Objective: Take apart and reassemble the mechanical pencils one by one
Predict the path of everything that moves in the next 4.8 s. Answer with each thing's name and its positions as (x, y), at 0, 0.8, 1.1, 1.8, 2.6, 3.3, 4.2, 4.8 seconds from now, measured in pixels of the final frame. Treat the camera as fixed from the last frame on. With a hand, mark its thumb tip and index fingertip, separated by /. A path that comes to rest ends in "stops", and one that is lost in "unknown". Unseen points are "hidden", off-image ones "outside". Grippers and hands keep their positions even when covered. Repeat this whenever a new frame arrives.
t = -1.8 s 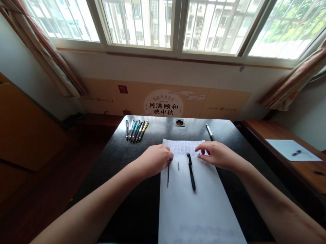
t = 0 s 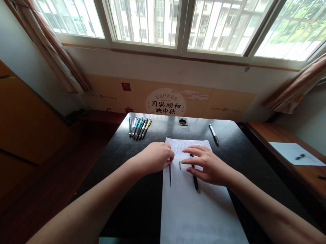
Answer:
left hand: (169, 162)/(171, 164) (168, 162)/(170, 164) (168, 162)/(170, 164) (167, 159)/(172, 159) (168, 152)/(170, 153) stops
right hand: (189, 170)/(182, 165) (182, 169)/(180, 172) (182, 169)/(180, 175) (185, 167)/(180, 167) (182, 169)/(181, 174) (180, 167)/(177, 168) (182, 171)/(177, 169) (178, 170)/(177, 174)

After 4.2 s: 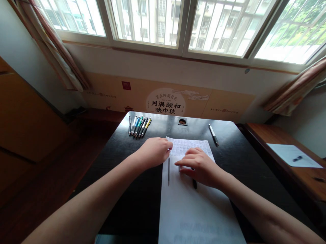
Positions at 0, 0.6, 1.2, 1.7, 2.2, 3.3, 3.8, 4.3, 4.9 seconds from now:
left hand: (169, 150)/(169, 153) (169, 150)/(169, 153) (169, 149)/(168, 152) (169, 136)/(162, 144) (162, 136)/(162, 143) (160, 139)/(164, 144) (161, 143)/(164, 149) (163, 143)/(166, 148) (166, 144)/(165, 149)
right hand: (181, 170)/(176, 168) (177, 169)/(176, 173) (179, 169)/(177, 169) (202, 142)/(198, 142) (203, 143)/(200, 144) (193, 154)/(188, 154) (188, 161)/(181, 161) (181, 166)/(176, 162) (181, 165)/(178, 161)

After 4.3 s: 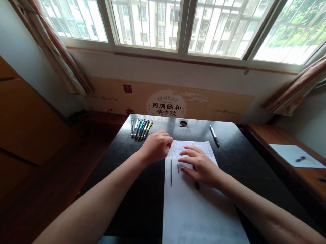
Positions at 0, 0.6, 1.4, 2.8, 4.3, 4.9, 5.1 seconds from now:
thin pen refill: (171, 174) (171, 174) (174, 175) (183, 156) (184, 152) stops
small pen spring: (178, 169) (180, 165) hidden hidden (192, 154) (199, 146) (197, 148)
left hand: (165, 145)/(168, 150) (167, 146)/(167, 151) (171, 169)/(173, 170) (189, 157)/(187, 159) (187, 156)/(184, 157) (184, 154)/(182, 156) (184, 155)/(183, 156)
right hand: (183, 168)/(178, 164) (183, 167)/(180, 162) (197, 148)/(192, 146) (192, 155)/(185, 157) (193, 155)/(193, 156) (201, 147)/(200, 146) (202, 147)/(200, 146)

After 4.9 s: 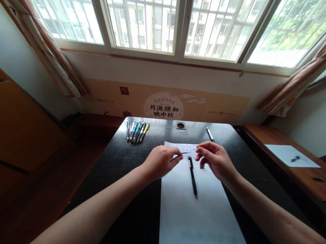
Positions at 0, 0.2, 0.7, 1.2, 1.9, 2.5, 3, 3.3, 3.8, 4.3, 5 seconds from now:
black pen barrel: (193, 176) (193, 176) (193, 176) (193, 176) (193, 176) (193, 177) (187, 175) (193, 165) (187, 164) (185, 164) (188, 161)
thin pen refill: (181, 154) (181, 154) (181, 155) (182, 156) (182, 153) (178, 148) (177, 145) (175, 138) (165, 134) (166, 134) (180, 142)
small pen spring: (196, 150) (194, 152) (192, 154) (190, 155) (187, 151) (182, 146) hidden hidden hidden hidden hidden
left hand: (181, 158)/(179, 159) (181, 158)/(180, 160) (181, 159)/(179, 161) (184, 162)/(184, 160) (182, 157)/(182, 162) (178, 150)/(180, 153) (177, 147)/(178, 151) (175, 142)/(177, 145) (167, 129)/(168, 130) (169, 130)/(170, 132) (182, 147)/(187, 146)
right hand: (198, 150)/(197, 149) (199, 150)/(197, 149) (197, 154)/(196, 152) (193, 159)/(193, 155) (200, 154)/(200, 154) (195, 172)/(189, 177) (188, 168)/(185, 171) (190, 166)/(185, 165) (184, 169)/(180, 164) (183, 168)/(179, 164) (185, 165)/(182, 160)

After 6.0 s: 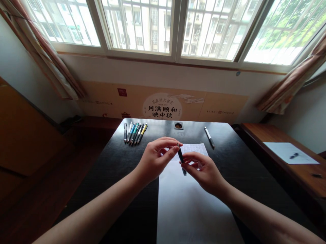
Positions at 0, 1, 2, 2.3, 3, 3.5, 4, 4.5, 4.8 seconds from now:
black pen barrel: (182, 161) (172, 155) (178, 158) (178, 158) (181, 161) (180, 160) (180, 160) (181, 161) (183, 162)
silver pen tip cone: hidden (201, 166) (193, 155) (196, 154) (189, 158) (190, 158) (191, 159) (190, 160) hidden
left hand: (179, 148)/(182, 148) (177, 145)/(178, 148) (181, 160)/(181, 163) (181, 160)/(181, 163) (182, 163)/(182, 165) (181, 162)/(182, 164) (181, 163)/(181, 165) stops
right hand: (182, 165)/(179, 160) (201, 149)/(199, 149) (194, 159)/(191, 156) (195, 156)/(193, 153) (190, 161)/(187, 159) (192, 160)/(188, 153) (191, 163)/(188, 159) (190, 164)/(189, 161) (189, 161)/(193, 169)

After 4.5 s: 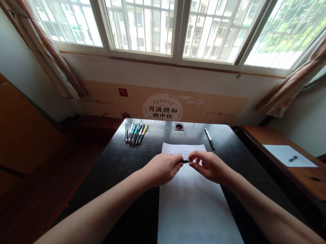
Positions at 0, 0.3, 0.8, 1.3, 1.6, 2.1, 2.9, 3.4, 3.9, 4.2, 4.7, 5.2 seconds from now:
black pen barrel: (182, 162) (184, 162) (186, 156) (184, 155) (185, 155) (182, 157) (199, 145) (199, 149) (198, 150) (206, 146) (212, 157) (206, 165)
silver pen tip cone: (191, 161) hidden hidden hidden hidden hidden (189, 161) (193, 168) (193, 167) (192, 166) (191, 163) (187, 169)
left hand: (182, 165)/(182, 166) (182, 166)/(183, 166) (180, 160)/(179, 162) (178, 159)/(181, 156) (179, 157)/(180, 155) (177, 160)/(183, 148) (167, 143)/(167, 135) (170, 157)/(172, 146) (171, 158)/(173, 149) (173, 165)/(175, 155) (179, 177)/(181, 159) (179, 177)/(181, 158)
right hand: (191, 165)/(190, 162) (189, 162)/(193, 170) (196, 151)/(200, 161) (194, 152)/(199, 162) (194, 150)/(201, 164) (191, 158)/(190, 155) (193, 157)/(207, 130) (195, 157)/(204, 130) (195, 157)/(204, 130) (200, 156)/(196, 138) (194, 155)/(196, 166) (195, 169)/(195, 172)

